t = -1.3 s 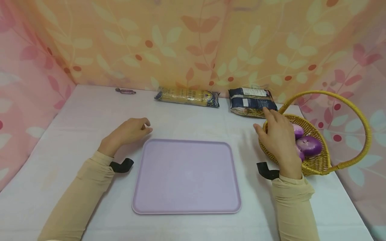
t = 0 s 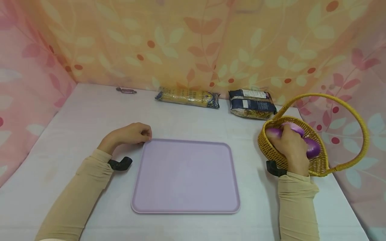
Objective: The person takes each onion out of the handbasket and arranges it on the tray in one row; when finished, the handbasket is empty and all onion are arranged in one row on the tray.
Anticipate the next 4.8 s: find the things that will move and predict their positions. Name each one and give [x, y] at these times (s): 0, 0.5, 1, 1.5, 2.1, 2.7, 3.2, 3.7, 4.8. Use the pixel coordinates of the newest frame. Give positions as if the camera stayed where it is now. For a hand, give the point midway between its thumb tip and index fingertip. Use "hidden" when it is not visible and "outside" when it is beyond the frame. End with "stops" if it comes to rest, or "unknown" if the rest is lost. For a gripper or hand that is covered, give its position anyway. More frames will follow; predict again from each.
purple and white onion: [275, 135] [286, 117] [239, 116] [189, 144] [165, 153] [150, 157] stops
right hand: [277, 130] [289, 113] [240, 117] [189, 144] [165, 156] [148, 160] [148, 161] [168, 146] [286, 140]

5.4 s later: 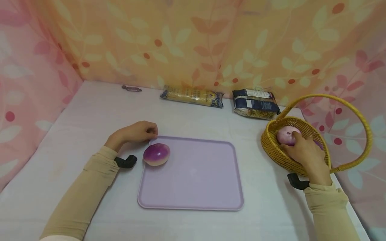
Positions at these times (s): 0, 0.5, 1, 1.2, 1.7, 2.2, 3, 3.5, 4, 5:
purple and white onion: [295, 153] [295, 152] [295, 142] [284, 134] [222, 146] [204, 151] [189, 154] [184, 156] stops
right hand: [288, 140] [293, 149] [296, 141] [283, 131] [221, 144] [202, 152] [187, 157] [182, 157] stops

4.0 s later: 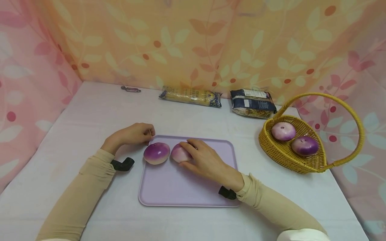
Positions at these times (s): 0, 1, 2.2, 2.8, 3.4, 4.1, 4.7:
dark purple onion: [305, 146] [305, 146] [305, 146] [302, 146] [299, 146] [297, 135] [261, 128]
right hand: [180, 155] [179, 155] [257, 119] [298, 128] [297, 146] [297, 132] [261, 125]

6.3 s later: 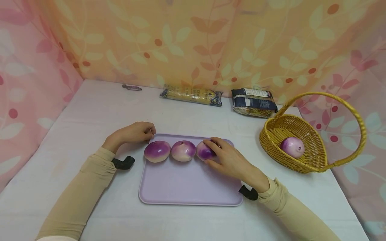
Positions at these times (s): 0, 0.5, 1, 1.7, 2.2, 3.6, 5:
pale purple onion: [293, 147] [293, 147] [293, 147] [293, 147] [290, 146] [272, 131] [229, 150]
right hand: [204, 152] [204, 152] [210, 145] [288, 127] [294, 136] [268, 129] [226, 149]

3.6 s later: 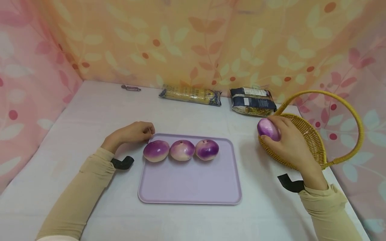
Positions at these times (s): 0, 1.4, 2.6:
pale purple onion: [269, 130] [227, 148] [226, 151]
right hand: [266, 128] [224, 148] [223, 151]

